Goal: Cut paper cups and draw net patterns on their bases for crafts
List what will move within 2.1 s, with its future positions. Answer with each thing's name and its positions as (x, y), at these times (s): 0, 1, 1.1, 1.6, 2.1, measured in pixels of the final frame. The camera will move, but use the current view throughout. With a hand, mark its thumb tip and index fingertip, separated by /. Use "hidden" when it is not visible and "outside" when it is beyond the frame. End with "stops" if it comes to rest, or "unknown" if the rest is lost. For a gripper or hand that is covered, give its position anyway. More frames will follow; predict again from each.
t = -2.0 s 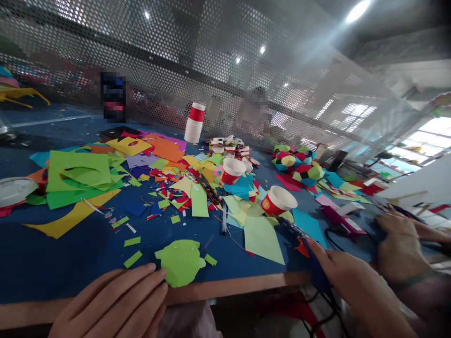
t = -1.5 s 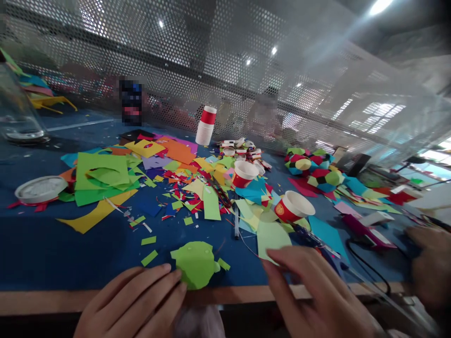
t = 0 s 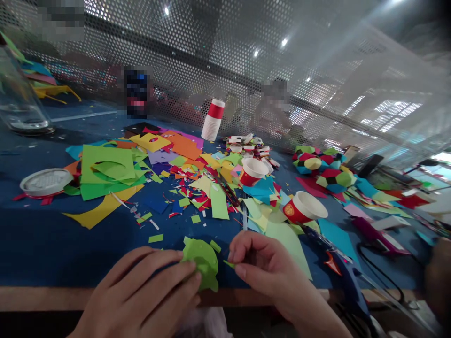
small green paper strip: (229, 264) (226, 267) (223, 267) (218, 260) (217, 259)
left hand: (190, 291)/(201, 282) (205, 270)/(215, 270) (200, 283)/(209, 279) (204, 293)/(207, 281) (214, 317)/(212, 269)
right hand: (231, 270)/(239, 264) (230, 267)/(236, 273) (227, 266)/(231, 271) (222, 261)/(225, 265) (225, 264)/(226, 264)

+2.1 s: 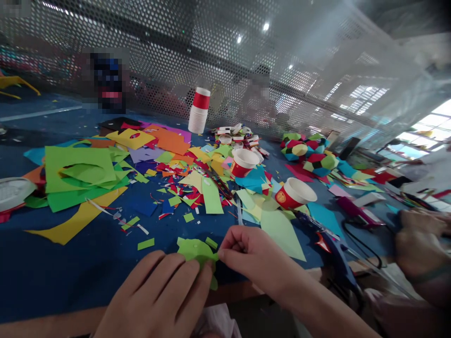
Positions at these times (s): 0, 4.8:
left hand: (214, 321)/(210, 268) (171, 288)/(186, 286)
right hand: (222, 260)/(223, 260) (218, 237)/(216, 235)

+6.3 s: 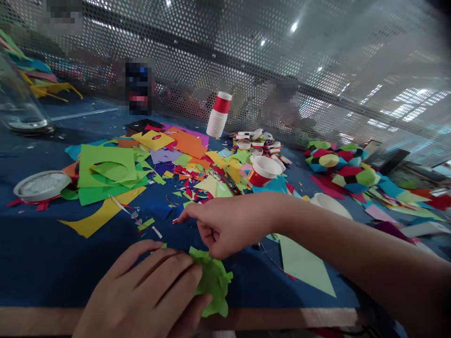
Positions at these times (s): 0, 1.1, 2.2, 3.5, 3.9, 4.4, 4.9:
round green paper cutout: (211, 283) (210, 283) (210, 283) (207, 283) (199, 283) (197, 280) (203, 276)
small green paper strip: (212, 258) hidden hidden (194, 264) stops
left hand: (200, 282)/(203, 272) (211, 293)/(208, 267) (216, 317)/(205, 276) (213, 312)/(200, 252) (210, 331)/(189, 253) (185, 314)/(180, 266) (179, 308)/(185, 271)
right hand: (214, 257)/(178, 227) (212, 256)/(178, 228) (210, 266)/(178, 225) unknown

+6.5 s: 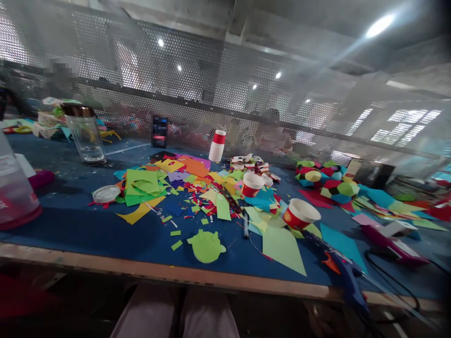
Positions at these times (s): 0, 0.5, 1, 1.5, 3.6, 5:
long pale green paper piece: (223, 207) (222, 207) (215, 196) (224, 211) stops

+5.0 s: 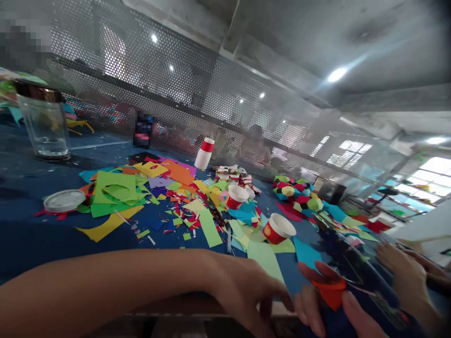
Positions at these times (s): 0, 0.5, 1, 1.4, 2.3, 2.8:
blue hot glue gun: hidden hidden (332, 280) (304, 258) (254, 262) (263, 257)
left hand: outside/(291, 322) (232, 185)/(222, 198) (241, 183)/(240, 188) (246, 192)/(253, 206) (212, 253)/(208, 246) (205, 245)/(198, 241)

